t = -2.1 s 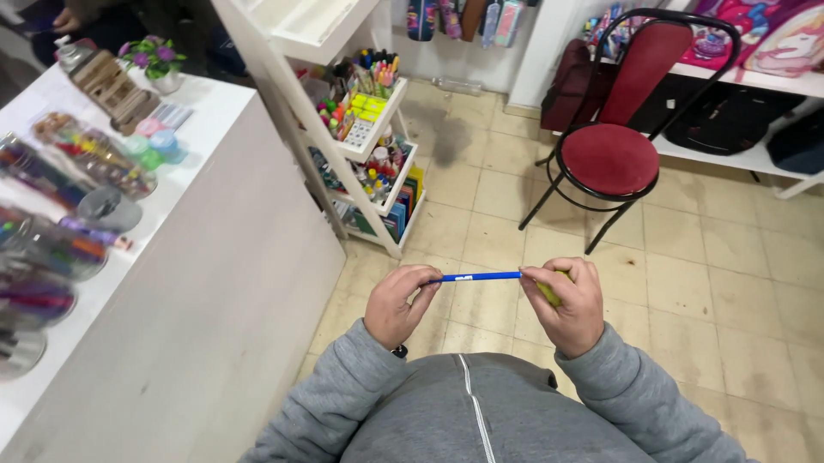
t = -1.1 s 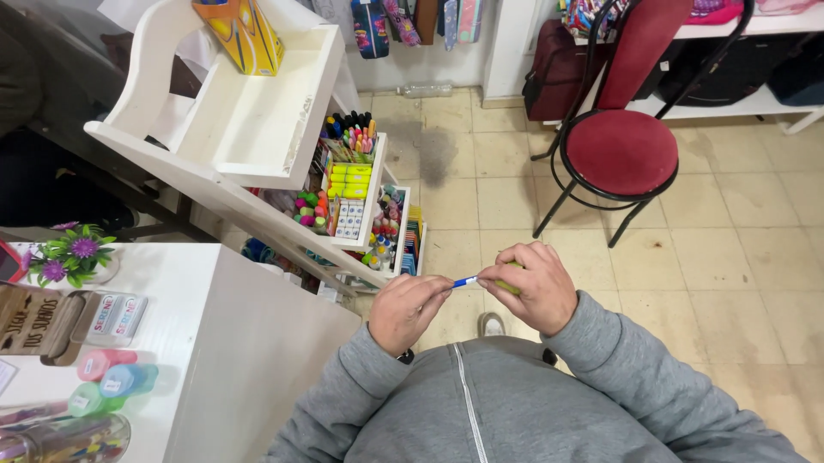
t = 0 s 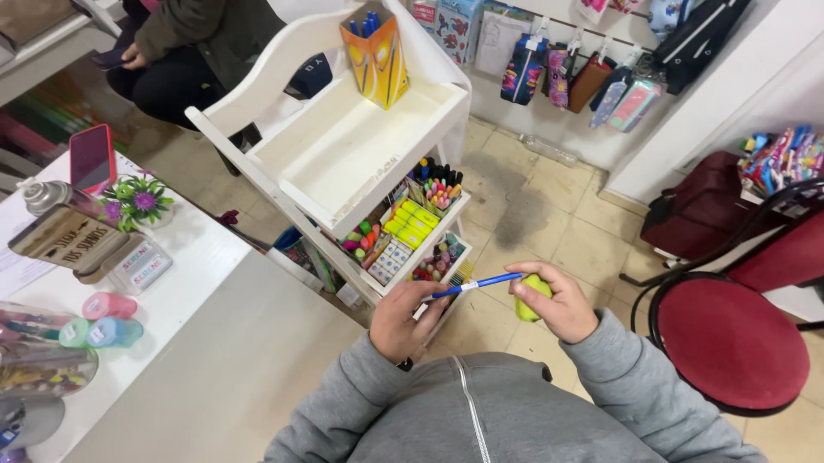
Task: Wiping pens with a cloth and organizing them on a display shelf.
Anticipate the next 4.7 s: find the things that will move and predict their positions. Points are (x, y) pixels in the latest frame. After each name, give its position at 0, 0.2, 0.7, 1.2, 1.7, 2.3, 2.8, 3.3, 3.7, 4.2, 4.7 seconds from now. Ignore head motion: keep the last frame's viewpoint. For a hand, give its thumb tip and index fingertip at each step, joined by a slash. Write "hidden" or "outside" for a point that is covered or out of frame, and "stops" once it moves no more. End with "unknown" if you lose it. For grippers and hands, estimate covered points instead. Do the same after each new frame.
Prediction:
blue pen with white cap: (471, 286) (440, 271) (410, 166) (436, 79) (448, 70) (428, 62) hidden hidden hidden hidden hidden
lime green cloth: (530, 297) (498, 279) (448, 170) (472, 85) (480, 76) (468, 74) (451, 80) (447, 108) (391, 147) (286, 378) outside
yellow-orange pen box: (376, 59) (376, 59) (376, 59) (387, 67) (400, 93) (374, 104) (370, 110) (376, 102) (372, 97) (372, 97) hidden
left hand: (445, 303)/(443, 290) (427, 283)/(425, 269) (378, 184)/(385, 173) (381, 73)/(370, 53) (408, 108)/(376, 56) (386, 125)/(380, 66) (384, 102)/(333, 63) (383, 84)/(355, 48) (381, 166)/(353, 143) (277, 400)/(241, 397) outside
right hand: (517, 288)/(508, 272) (497, 253)/(485, 256) (444, 159)/(440, 142) (472, 62)/(470, 56) (483, 52)/(484, 46) (452, 69)/(452, 56) (438, 78)/(433, 57) (435, 110)/(429, 96) (391, 137)/(373, 131) (296, 350)/(271, 361) outside

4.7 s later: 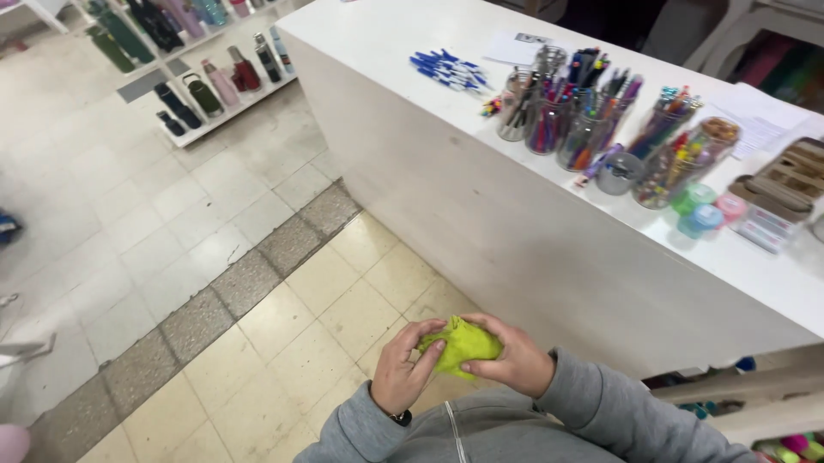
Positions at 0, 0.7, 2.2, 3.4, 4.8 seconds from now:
lime green cloth: (461, 346) (396, 193) (425, 131) (393, 182) (328, 208)
blue pen with white cap: hidden hidden (434, 90) (400, 149) (277, 185)
left hand: (441, 344)/(441, 324) (375, 213)/(372, 208) (418, 89)/(421, 84) (389, 155)/(387, 149) (276, 183)/(288, 183)
right hand: (467, 367)/(463, 319) (410, 202)/(409, 167) (424, 135)/(429, 121) (391, 170)/(389, 167) (342, 187)/(334, 191)

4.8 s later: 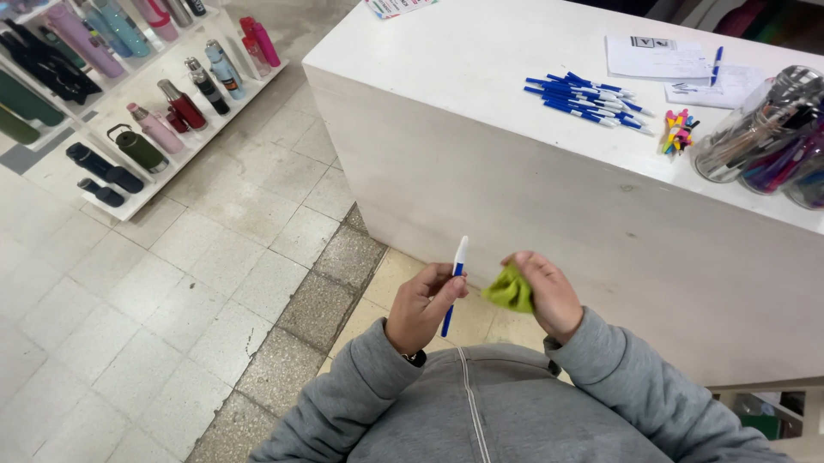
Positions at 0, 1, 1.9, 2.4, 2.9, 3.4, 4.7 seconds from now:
lime green cloth: (510, 289) (516, 293) (558, 254) (535, 266) (528, 276) (524, 277) (513, 301)
blue pen with white cap: (455, 286) (492, 298) (512, 275) (524, 259) (525, 254) (524, 251) (442, 293)
left hand: (459, 284)/(463, 277) (487, 310)/(487, 299) (491, 301)/(489, 297) (500, 298)/(504, 294) (497, 300)/(510, 307) (500, 300)/(503, 300) (436, 279)/(445, 266)
right hand: (523, 260)/(506, 265) (501, 296)/(506, 282) (565, 232)/(531, 246) (526, 264)/(513, 258) (534, 259)/(501, 263) (515, 278)/(504, 268) (510, 319)/(510, 308)

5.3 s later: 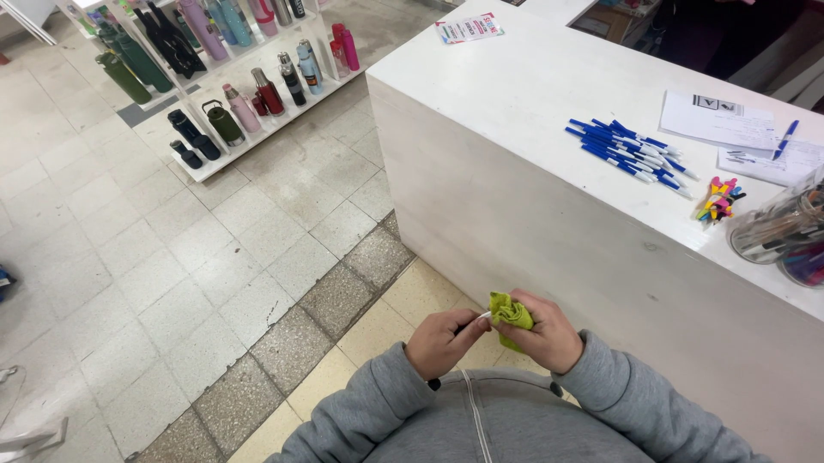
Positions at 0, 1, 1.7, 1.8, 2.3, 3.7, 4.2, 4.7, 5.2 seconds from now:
lime green cloth: (510, 316) (507, 304) (504, 318) (506, 321) (501, 320) (485, 328) (498, 324) stops
blue pen with white cap: (482, 318) (446, 301) (471, 330) (474, 335) (469, 330) hidden (472, 330) stops
left hand: (486, 324)/(486, 325) (465, 306)/(465, 296) (481, 331)/(480, 321) (482, 338)/(482, 325) (481, 331)/(469, 333) (476, 341)/(471, 337) (477, 333)/(473, 326) (477, 332)/(479, 316) (481, 334)/(474, 332)
right hand: (499, 324)/(497, 314) (524, 280)/(492, 275) (498, 322)/(486, 299) (499, 325)/(490, 305) (498, 329)/(489, 306) (480, 341)/(499, 333) (497, 334)/(505, 322) (504, 324)/(499, 314) (495, 331)/(483, 301)

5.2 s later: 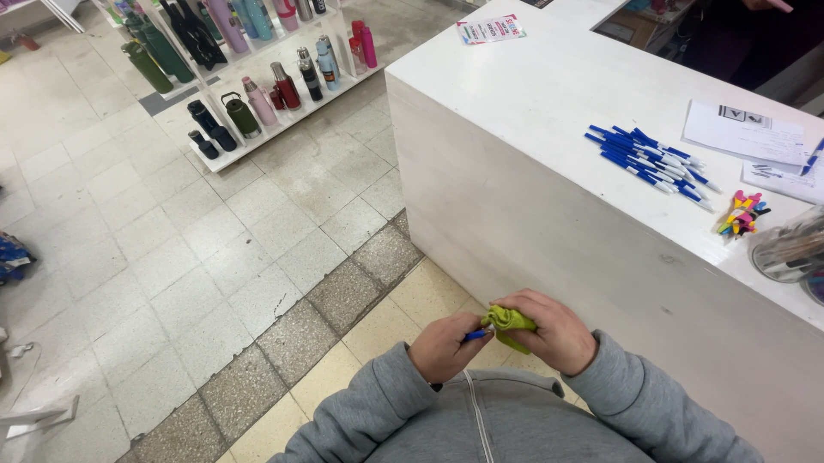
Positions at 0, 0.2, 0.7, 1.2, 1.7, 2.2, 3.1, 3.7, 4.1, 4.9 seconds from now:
lime green cloth: (510, 324) (507, 325) (513, 320) (523, 315) (515, 322) (504, 331) (518, 315) (496, 307) (501, 310) outside
blue pen with white cap: (479, 333) (476, 333) (459, 310) (471, 305) (477, 315) (473, 326) (470, 312) (461, 311) (464, 314) outside
left hand: (490, 337)/(483, 335) (489, 336)/(483, 333) (475, 313)/(475, 301) (478, 316)/(476, 292) (481, 321)/(482, 306) (482, 332)/(477, 322) (478, 318)/(480, 301) (448, 286)/(463, 273) (446, 289)/(463, 280) (633, 456)/(662, 459)
right hand: (504, 336)/(494, 305) (505, 334)/(498, 305) (503, 314)/(497, 304) (517, 312)/(512, 297) (511, 332)/(502, 306) (504, 340)/(494, 316) (511, 314)/(519, 290) (496, 302)/(493, 285) (513, 298)/(500, 297) outside

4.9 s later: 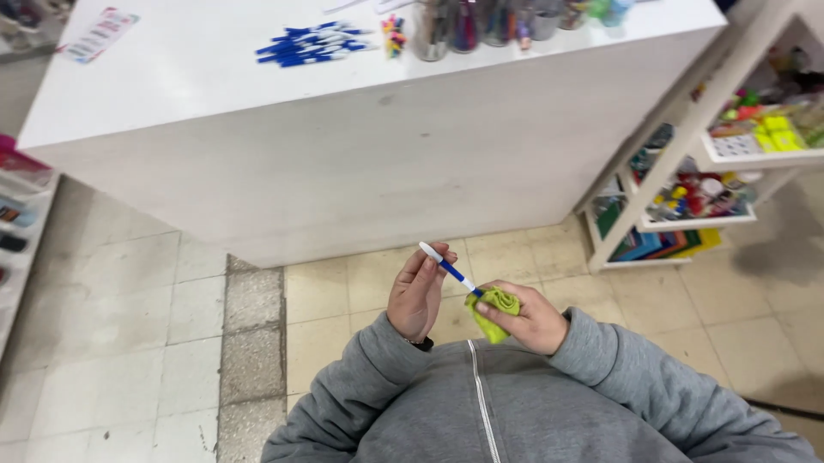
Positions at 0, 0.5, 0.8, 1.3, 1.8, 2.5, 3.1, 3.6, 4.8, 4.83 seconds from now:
lime green cloth: (493, 311) outside outside outside outside outside outside outside outside outside
blue pen with white cap: (455, 273) (769, 381) outside outside outside outside outside outside hidden hidden
left hand: (428, 263)/(442, 248) (718, 356)/(726, 353) outside outside outside outside outside outside outside outside
right hand: (481, 312)/(474, 302) outside outside outside outside outside outside outside outside outside

